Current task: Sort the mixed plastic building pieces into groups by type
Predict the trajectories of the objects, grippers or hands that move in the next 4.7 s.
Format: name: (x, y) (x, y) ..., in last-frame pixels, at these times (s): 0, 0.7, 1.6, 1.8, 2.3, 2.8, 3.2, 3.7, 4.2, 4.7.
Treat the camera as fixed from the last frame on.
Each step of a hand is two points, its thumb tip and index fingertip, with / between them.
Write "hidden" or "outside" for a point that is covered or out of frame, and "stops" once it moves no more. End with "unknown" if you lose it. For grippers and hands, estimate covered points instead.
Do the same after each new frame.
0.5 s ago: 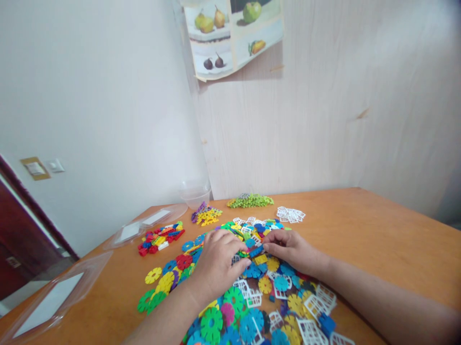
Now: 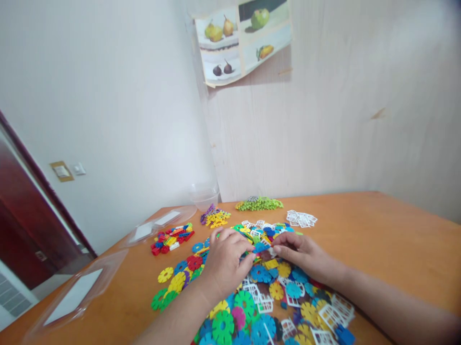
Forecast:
blue plastic block: (261, 248) (167, 228) hidden hidden hidden hidden hidden hidden hidden hidden
yellow plastic block: (271, 265) (271, 265) (271, 265) (271, 265) (271, 263) (272, 263) (190, 227) hidden hidden hidden
left hand: (254, 254)/(255, 253) (166, 233)/(165, 234) (179, 225)/(179, 225) (212, 229)/(213, 229) (273, 277)/(272, 267) (271, 272)/(268, 269) (199, 222)/(199, 224) (170, 233)/(169, 233) (168, 232)/(169, 230) (225, 237)/(228, 234)
right hand: (275, 248)/(274, 252) (280, 241)/(281, 251) (279, 242)/(280, 252) (279, 245)/(280, 254) (280, 265)/(271, 254) (277, 263)/(271, 255) (277, 256)/(272, 252) (277, 256)/(273, 252) (277, 255)/(273, 252) (283, 260)/(276, 258)

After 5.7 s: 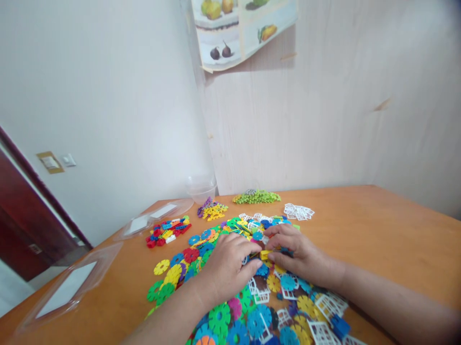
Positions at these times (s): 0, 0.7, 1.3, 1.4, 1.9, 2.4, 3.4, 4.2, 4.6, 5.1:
yellow plastic block: (265, 255) (212, 222) (165, 226) (166, 225) hidden hidden hidden hidden hidden hidden
pale yellow plastic block: hidden hidden hidden hidden hidden hidden (267, 244) (212, 220) (162, 223) hidden
left hand: (261, 264)/(265, 257) (207, 227)/(209, 222) (163, 229)/(165, 227) (163, 228)/(165, 227) (166, 223)/(169, 222) (214, 228)/(219, 228) (245, 248)/(252, 246) (210, 225)/(212, 223) (160, 223)/(160, 223) (164, 225)/(164, 224)
right hand: (271, 256)/(267, 254) (275, 246)/(268, 234) (276, 242)/(270, 234) (276, 242)/(270, 234) (277, 239)/(272, 234) (283, 244)/(277, 244) (273, 248)/(273, 246) (277, 240)/(273, 241) (279, 236)/(275, 237) (278, 236)/(275, 239)

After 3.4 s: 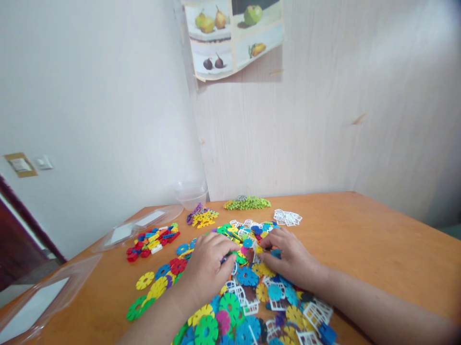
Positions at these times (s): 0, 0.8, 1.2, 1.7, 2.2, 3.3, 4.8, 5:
pale yellow plastic block: (258, 251) (202, 228) (149, 232) hidden hidden hidden hidden hidden
left hand: (235, 257)/(242, 254) (200, 233)/(202, 231) (146, 232)/(146, 231) (151, 233)/(151, 232) (164, 223)/(166, 222) (250, 271)/(253, 253) unknown
right hand: (264, 255)/(264, 253) (267, 247)/(264, 248) (269, 243)/(266, 244) (269, 243)/(266, 246) (269, 247)/(263, 245) (258, 261)/(251, 254) (268, 246)/(263, 242) (268, 244)/(263, 242)

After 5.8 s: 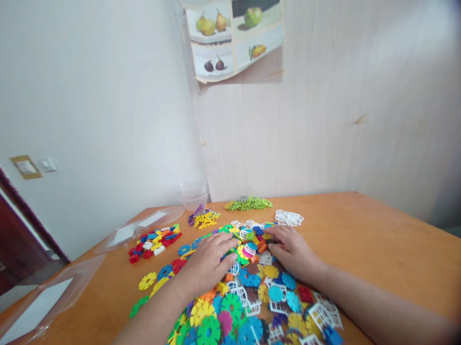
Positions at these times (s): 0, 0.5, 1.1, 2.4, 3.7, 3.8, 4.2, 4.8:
orange plastic block: (262, 248) (261, 249) (253, 259) (155, 238) hidden hidden hidden hidden
orange plastic block: hidden hidden hidden hidden (251, 263) (250, 263) (190, 231) (162, 234)
left hand: (235, 256)/(241, 243) (240, 262)/(244, 250) (252, 268)/(254, 259) (153, 238)/(157, 237) (249, 269)/(252, 266) (247, 268)/(251, 269) (194, 231)/(195, 229) (153, 241)/(156, 237)
right hand: (272, 245)/(263, 233) (267, 248)/(264, 248) (262, 256)/(258, 258) (270, 246)/(265, 239) (260, 261)/(257, 264) (259, 263)/(255, 263) (268, 249)/(264, 238) (269, 246)/(266, 238)

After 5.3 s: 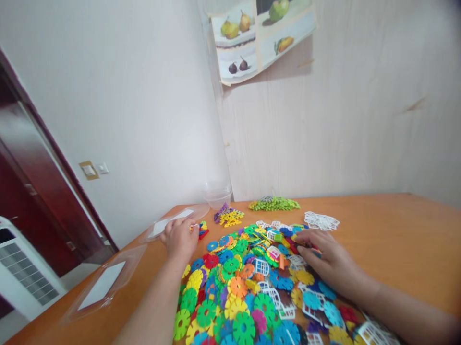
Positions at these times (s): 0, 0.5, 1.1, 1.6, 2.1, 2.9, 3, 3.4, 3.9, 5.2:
orange plastic block: (282, 261) (282, 261) (283, 269) (280, 262) (218, 223) hidden hidden hidden hidden hidden
left hand: (196, 226)/(196, 225) (267, 257)/(272, 249) (286, 279)/(287, 273) (276, 264)/(282, 263) (216, 225)/(219, 223) (180, 232)/(182, 230) (181, 232)/(182, 230) (187, 224)/(188, 224) (249, 239)/(254, 237) (283, 273)/(285, 268)
right hand: (301, 248)/(295, 244) (292, 263)/(282, 248) (290, 269)/(282, 265) (292, 266)/(285, 260) (298, 254)/(292, 250) (299, 255)/(293, 252) (299, 255)/(293, 251) (298, 252)/(293, 251) (293, 262)/(290, 262) (288, 271)/(278, 261)

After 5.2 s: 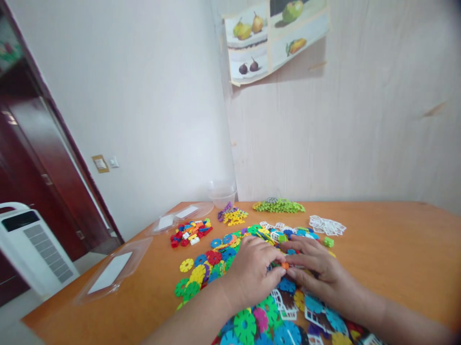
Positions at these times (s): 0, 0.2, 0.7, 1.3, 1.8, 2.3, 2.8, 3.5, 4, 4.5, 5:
orange plastic block: (285, 265) (278, 259) (185, 220) hidden hidden hidden hidden hidden hidden hidden hidden
red plastic block: hidden hidden hidden hidden hidden hidden hidden (287, 254) (270, 246) (195, 220) (197, 225)
left hand: (286, 273)/(288, 268) (275, 261)/(278, 259) (191, 218)/(189, 219) (187, 225)/(187, 223) (244, 233)/(245, 232) (262, 249)/(265, 248) (264, 252)/(267, 249) (276, 255)/(279, 254) (259, 244)/(260, 243) (189, 223)/(189, 223) (190, 228)/(190, 227)
right hand: (291, 272)/(281, 262) (293, 270)/(284, 257) (302, 253)/(296, 249) (305, 249)/(299, 245) (308, 249)/(297, 240) (301, 252)/(296, 250) (304, 250)/(298, 250) (302, 261)/(292, 253) (301, 262)/(291, 248) (306, 248)/(301, 239) (306, 248)/(300, 240)

